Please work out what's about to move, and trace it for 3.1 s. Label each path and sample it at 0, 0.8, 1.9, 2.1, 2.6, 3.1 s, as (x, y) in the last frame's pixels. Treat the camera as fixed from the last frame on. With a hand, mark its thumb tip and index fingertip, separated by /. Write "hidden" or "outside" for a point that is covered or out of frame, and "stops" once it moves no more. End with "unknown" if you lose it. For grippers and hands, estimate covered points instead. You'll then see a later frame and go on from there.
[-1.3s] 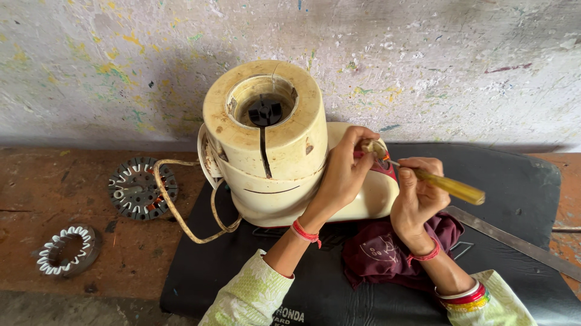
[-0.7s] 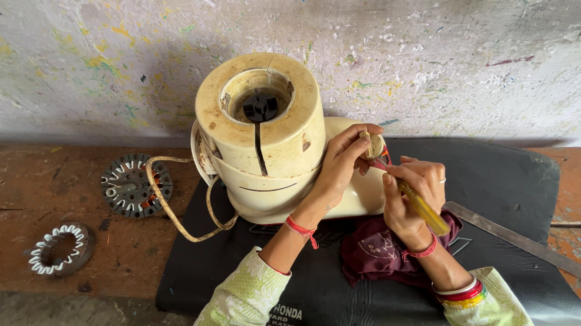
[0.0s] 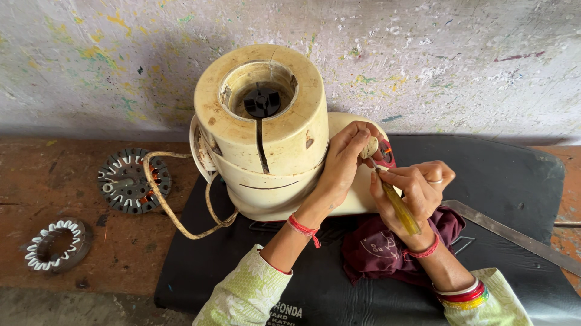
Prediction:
right hand: (374, 172)/(384, 175) (370, 169)/(379, 175) (379, 175)/(394, 186) (379, 172)/(392, 179) (378, 172)/(389, 175) (378, 170)/(389, 174)

